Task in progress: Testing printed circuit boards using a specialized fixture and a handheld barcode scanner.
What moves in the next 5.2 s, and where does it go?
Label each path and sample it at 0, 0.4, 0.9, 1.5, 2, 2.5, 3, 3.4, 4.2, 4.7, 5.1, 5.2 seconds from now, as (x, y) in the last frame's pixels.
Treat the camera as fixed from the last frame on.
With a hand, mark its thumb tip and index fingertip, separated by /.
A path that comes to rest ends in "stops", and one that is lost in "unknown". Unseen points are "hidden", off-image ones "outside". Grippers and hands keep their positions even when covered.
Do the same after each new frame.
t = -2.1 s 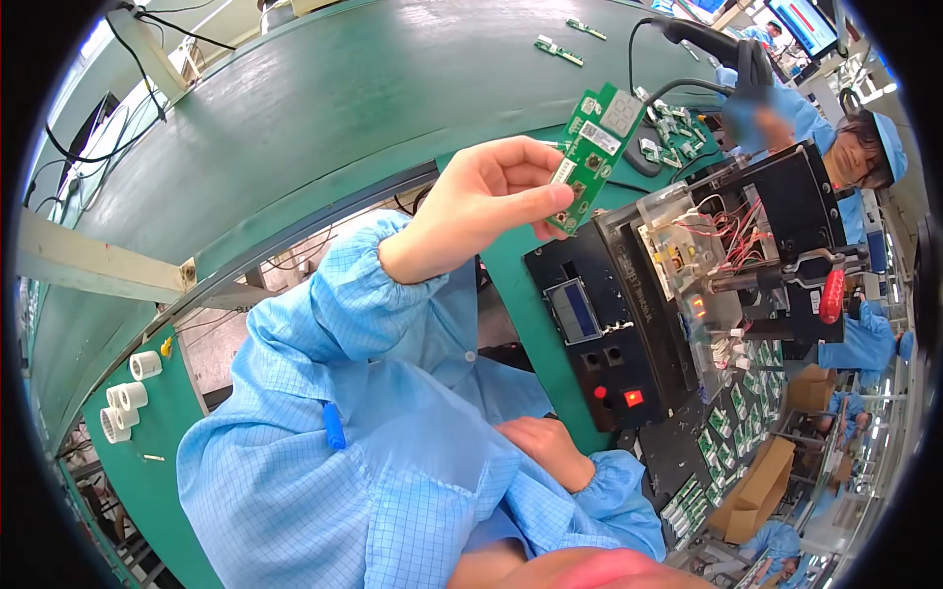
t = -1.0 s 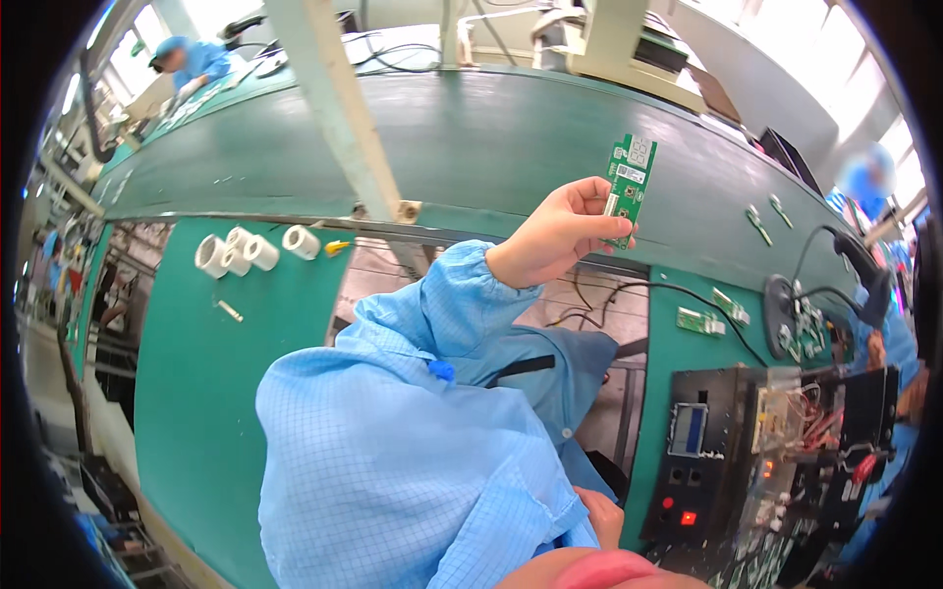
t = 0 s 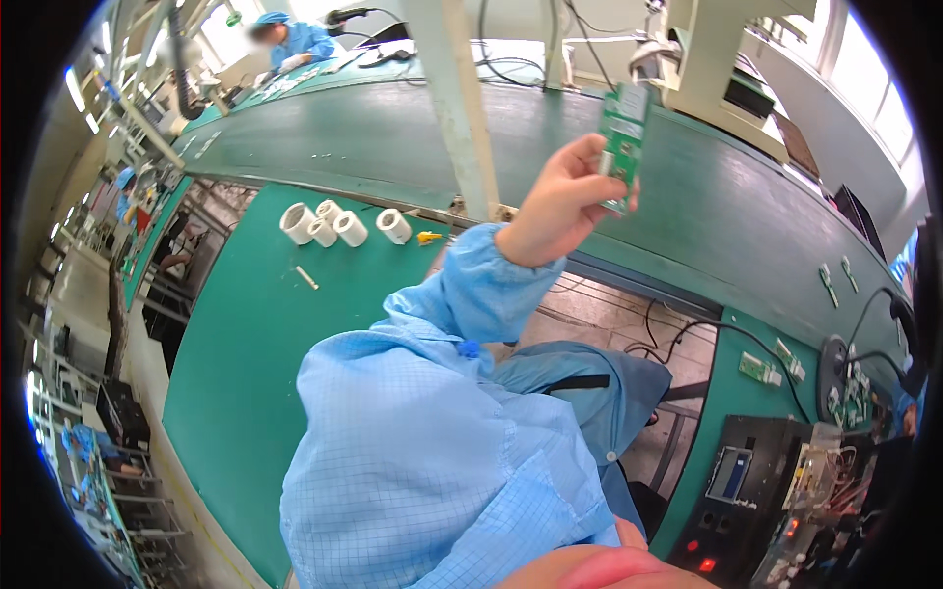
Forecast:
green printed circuit board: (622, 146) (621, 139) (563, 139) (576, 287) (576, 289) (652, 304) (757, 317) (592, 136) (623, 159) (623, 171) (314, 83) (302, 85)
left hand: (620, 190)/(621, 155) (618, 185)/(617, 147) (561, 200)/(561, 166) (556, 314)/(565, 295) (558, 321)/(567, 301) (636, 328)/(642, 315) (731, 328)/(739, 320) (595, 168)/(593, 149) (617, 188)/(617, 169) (605, 193)/(610, 178) (309, 117)/(311, 101) (298, 110)/(297, 100)

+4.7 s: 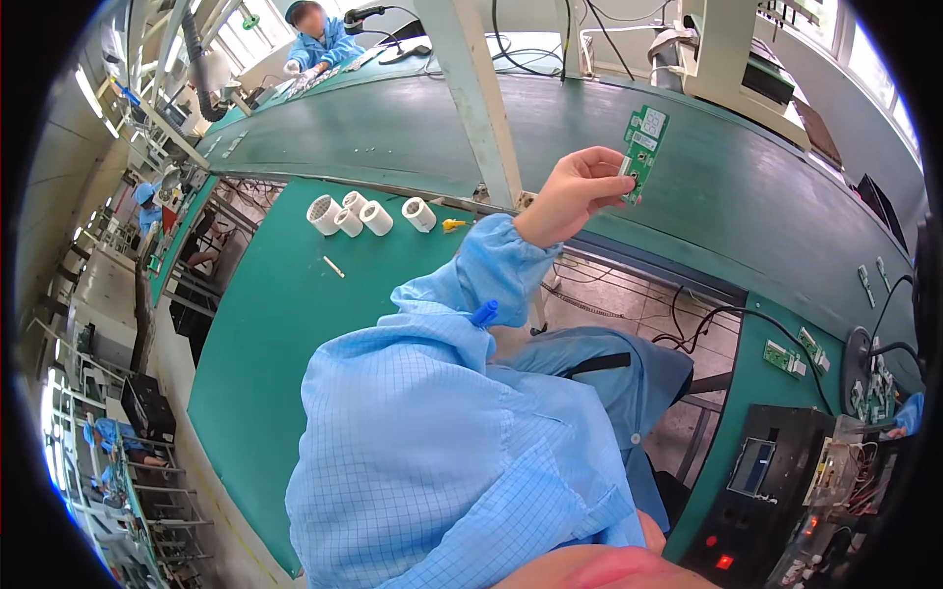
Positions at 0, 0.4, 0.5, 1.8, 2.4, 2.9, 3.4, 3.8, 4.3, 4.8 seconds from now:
green printed circuit board: (641, 153) (334, 79) (323, 81) (332, 128) hidden hidden hidden hidden hidden hidden
left hand: (624, 175)/(628, 160) (331, 111)/(333, 95) (320, 106)/(319, 96) (352, 137)/(343, 137) (357, 139)/(353, 141) (292, 28)/(291, 23) unknown
right hand: (621, 522)/(626, 507) (626, 516)/(632, 503) (629, 512)/(635, 501) (681, 451)/(688, 454) (661, 441)/(666, 443) (649, 442)/(651, 438) (629, 515)/(636, 505) outside unknown

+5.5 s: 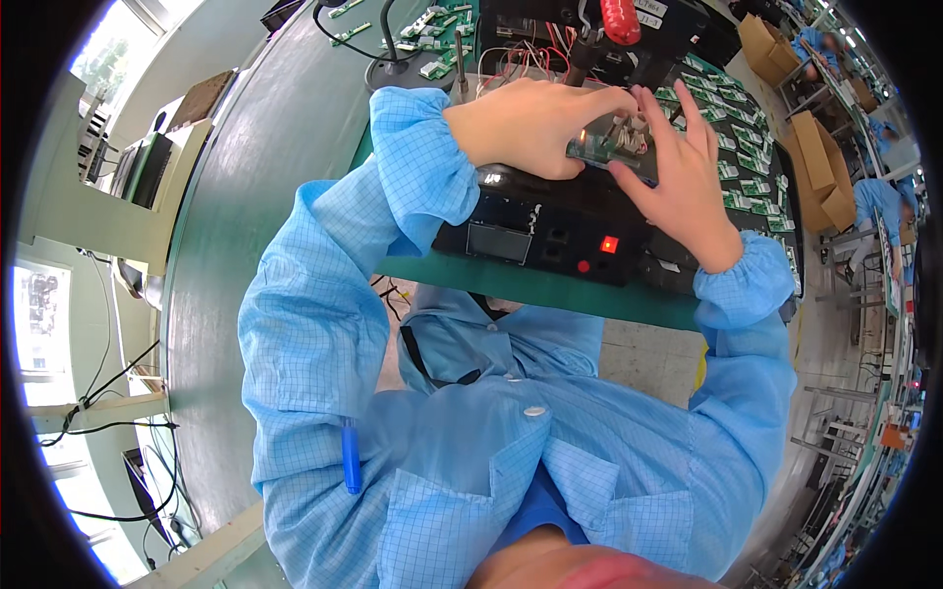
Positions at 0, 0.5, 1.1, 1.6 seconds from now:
right hand: (617, 168)/(638, 93) (619, 174)/(637, 93) (630, 164)/(642, 93) (649, 126)/(647, 104)

